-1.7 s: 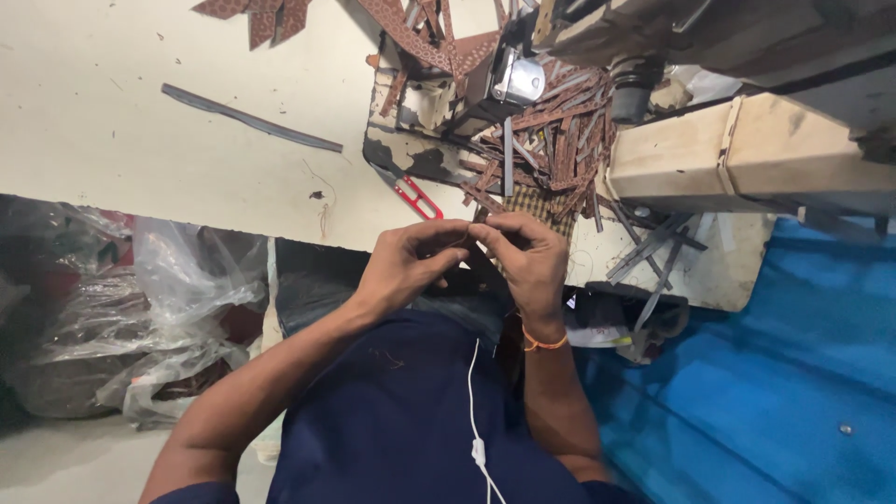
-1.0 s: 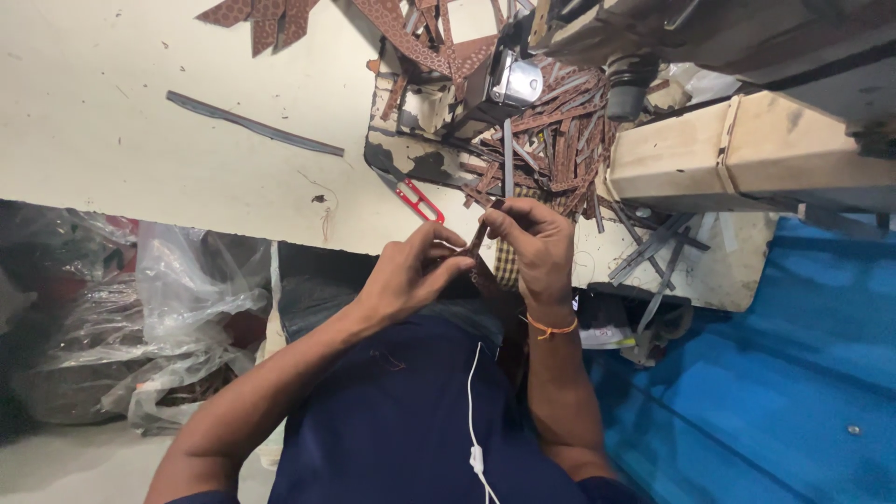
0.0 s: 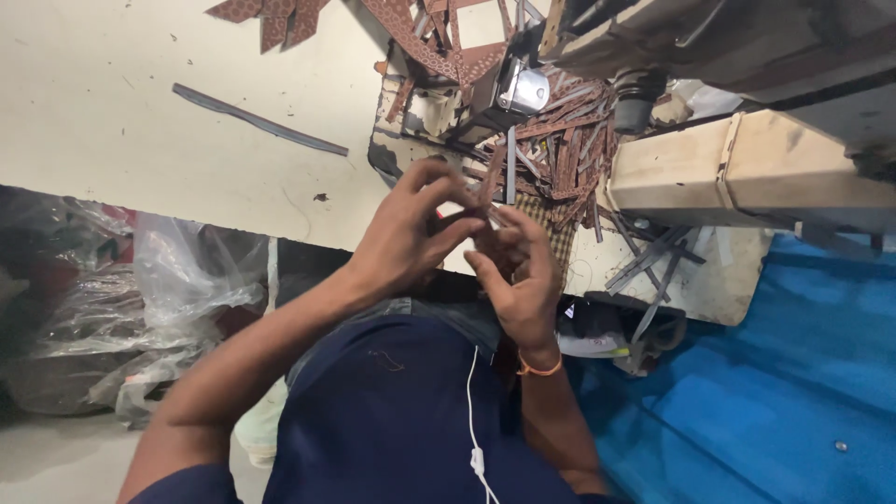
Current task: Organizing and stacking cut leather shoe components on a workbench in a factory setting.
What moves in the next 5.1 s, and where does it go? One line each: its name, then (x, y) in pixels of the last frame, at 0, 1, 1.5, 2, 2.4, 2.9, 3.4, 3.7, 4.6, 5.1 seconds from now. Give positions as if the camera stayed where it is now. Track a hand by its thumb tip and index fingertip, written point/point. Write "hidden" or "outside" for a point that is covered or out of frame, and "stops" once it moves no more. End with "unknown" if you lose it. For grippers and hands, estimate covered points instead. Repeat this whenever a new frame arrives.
red thread snips: (417, 206) (417, 206) (417, 206) (417, 206) (417, 206) (418, 223) (461, 176) (456, 155) (419, 176) (396, 189)
brown patterned leather strap: (487, 207) (509, 148) (510, 127) (518, 115) (521, 118) (512, 141) (512, 141) (512, 141) (512, 85) (483, 38)
left hand: (473, 224)/(463, 205) (501, 136)/(484, 114) (499, 111)/(478, 85) (490, 108)/(495, 59) (495, 114)/(495, 75) (437, 113)/(432, 79) (403, 109)/(404, 100) (389, 108)/(387, 103) (490, 135)/(502, 104) (494, 132)/(490, 69)
right hand: (471, 255)/(499, 210) (507, 182)/(524, 147) (503, 161)/(523, 121) (513, 144)/(525, 101) (517, 151)/(535, 104) (408, 248)/(415, 218) (478, 173)/(449, 181) (477, 147)/(448, 174) (514, 152)/(544, 101) (515, 158)/(539, 93)

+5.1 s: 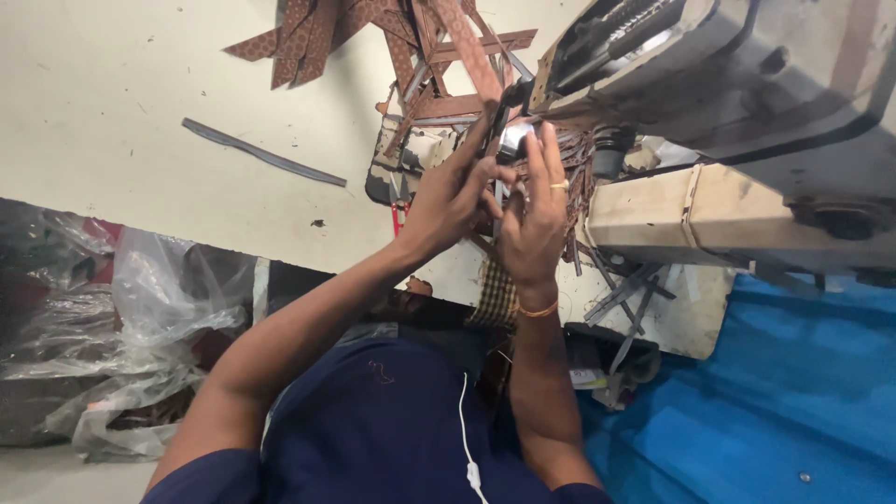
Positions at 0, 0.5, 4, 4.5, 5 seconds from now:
brown patterned leather strap: (483, 84) (472, 56) hidden hidden hidden
clear plastic bag of leather pieces: (176, 291) (176, 291) (176, 291) (176, 291) (127, 320)
left hand: (490, 165)/(488, 110) (475, 143)/(480, 100) (278, 22)/(295, 27) (216, 266)/(223, 257) (199, 348)/(201, 350)

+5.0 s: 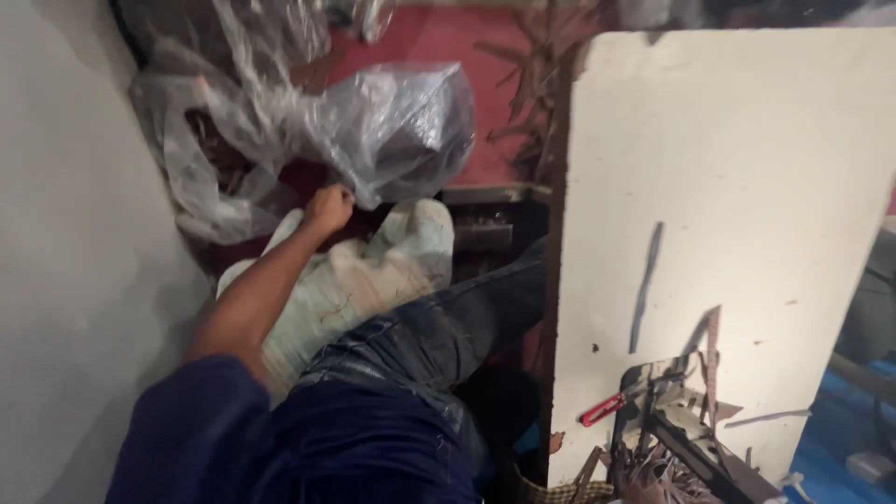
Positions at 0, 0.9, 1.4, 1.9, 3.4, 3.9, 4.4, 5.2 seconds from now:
clear plastic bag of leather pieces: (392, 133) (448, 148) (446, 175) (453, 191) (448, 164) (452, 167) (431, 174) (423, 220)
left hand: (355, 198)/(348, 194) (531, 212)/(534, 180) (440, 191)/(444, 176) (434, 166)/(435, 168) (450, 194)/(436, 164) (452, 196)/(442, 171) (438, 193)/(421, 164) (391, 237)/(400, 182)

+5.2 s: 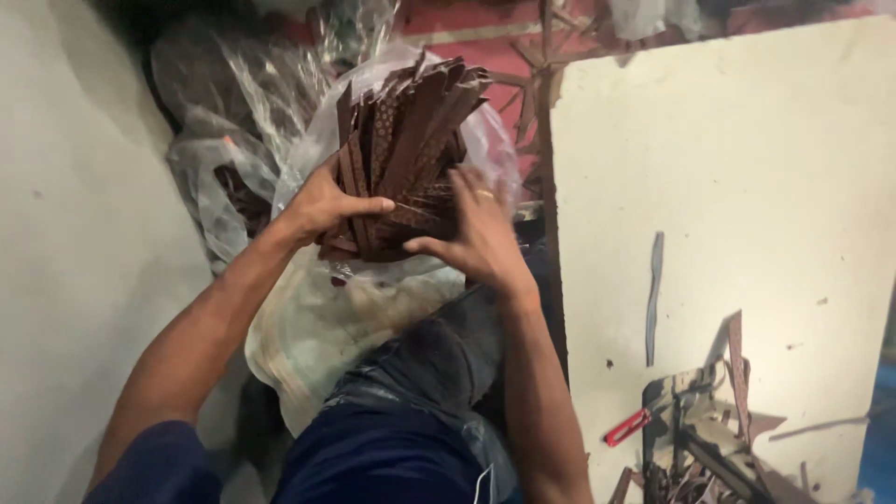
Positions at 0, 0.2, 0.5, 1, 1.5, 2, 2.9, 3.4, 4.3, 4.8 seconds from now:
clear plastic bag of leather pieces: (392, 161) (392, 161) (392, 161) (392, 161) (392, 161) (407, 165) (366, 184) (390, 187) stops
large stack of V-shaped leather pieces: (399, 165) (456, 148) (610, 156) (742, 132) (803, 152) (757, 251) stops
smaller bundle of V-shaped leather pieces: hidden hidden hidden hidden hidden hidden hidden hidden (830, 276) (835, 401)
left hand: (390, 207)/(379, 146) (448, 214)/(446, 135) (873, 221)/outside outside (661, 80)/(656, 71) (430, 129)/(424, 120) (418, 199)/(414, 192) (653, 347)/(648, 331) (866, 305)/(817, 308) (754, 481)/(783, 432)
right hand: (415, 238)/(456, 167) (422, 241)/(445, 177) (592, 171)/(607, 143) (828, 160)/(821, 137) (797, 191)/(780, 190) (496, 203)/(543, 189) (563, 306)/(578, 268) outside (803, 311)/(853, 309) (757, 482)/(883, 466)

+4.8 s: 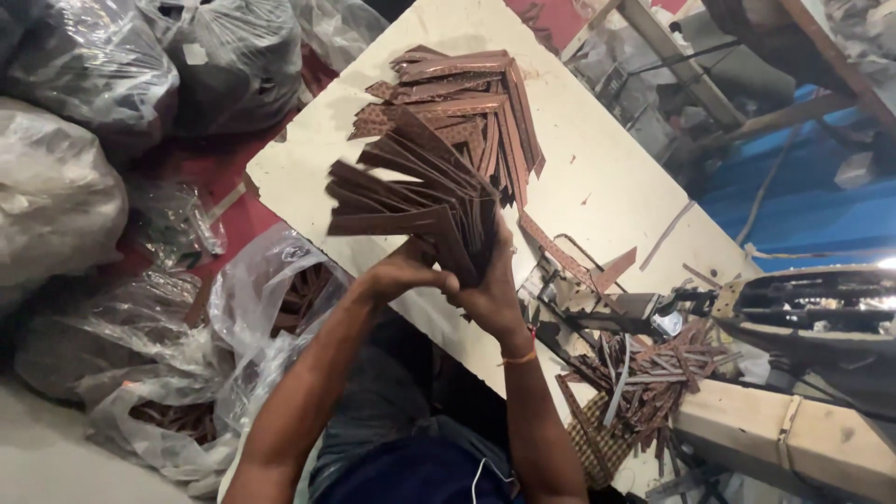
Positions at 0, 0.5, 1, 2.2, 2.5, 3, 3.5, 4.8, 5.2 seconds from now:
smaller bundle of V-shaped leather pieces: (434, 196) (415, 270) (421, 285) (445, 374) (448, 367) (467, 375) (463, 366) (468, 350) (469, 342)
left hand: (455, 280)/(466, 233) (471, 326)/(468, 274) (448, 331)/(476, 280) (391, 370)/(459, 350) (407, 373)/(462, 350) (414, 381)/(477, 359) (441, 363)/(468, 345) (457, 356)/(481, 347) (472, 354)/(485, 335)
right hand: (433, 282)/(495, 202) (470, 313)/(484, 275) (517, 338)/(527, 329) (480, 401)/(495, 345) (483, 377)/(503, 325) (540, 375)/(568, 338) (520, 387)/(548, 351) (530, 360)/(556, 331) (511, 368)/(536, 335)

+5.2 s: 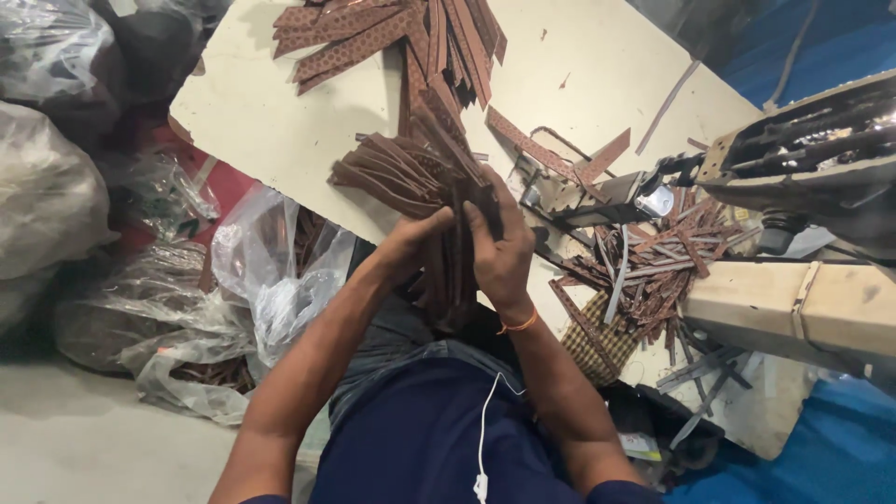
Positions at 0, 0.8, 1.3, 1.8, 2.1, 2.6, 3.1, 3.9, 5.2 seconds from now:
smaller bundle of V-shaped leather pieces: (434, 196) (415, 221) (326, 224) (403, 239) (407, 240) (411, 250) (410, 244) (422, 261) (417, 266)
single V-shaped leather piece: hidden hidden hidden hidden hidden hidden hidden (736, 235) (461, 241)
left hand: (444, 212)/(462, 197) (368, 204)/(446, 184) (309, 245)/(379, 209) (388, 282)/(441, 209) (373, 272)/(441, 246) (404, 298)/(459, 274) (434, 287)/(466, 256) (453, 326)/(472, 290) (450, 318)/(462, 272)
right hand: (474, 205)/(491, 164) (450, 244)/(443, 205) (502, 192)/(513, 152) (466, 239)/(460, 172) (437, 289)/(434, 236) (432, 298)/(420, 265) (435, 304)/(417, 246) (678, 232)/(657, 257) (505, 240)/(503, 218)

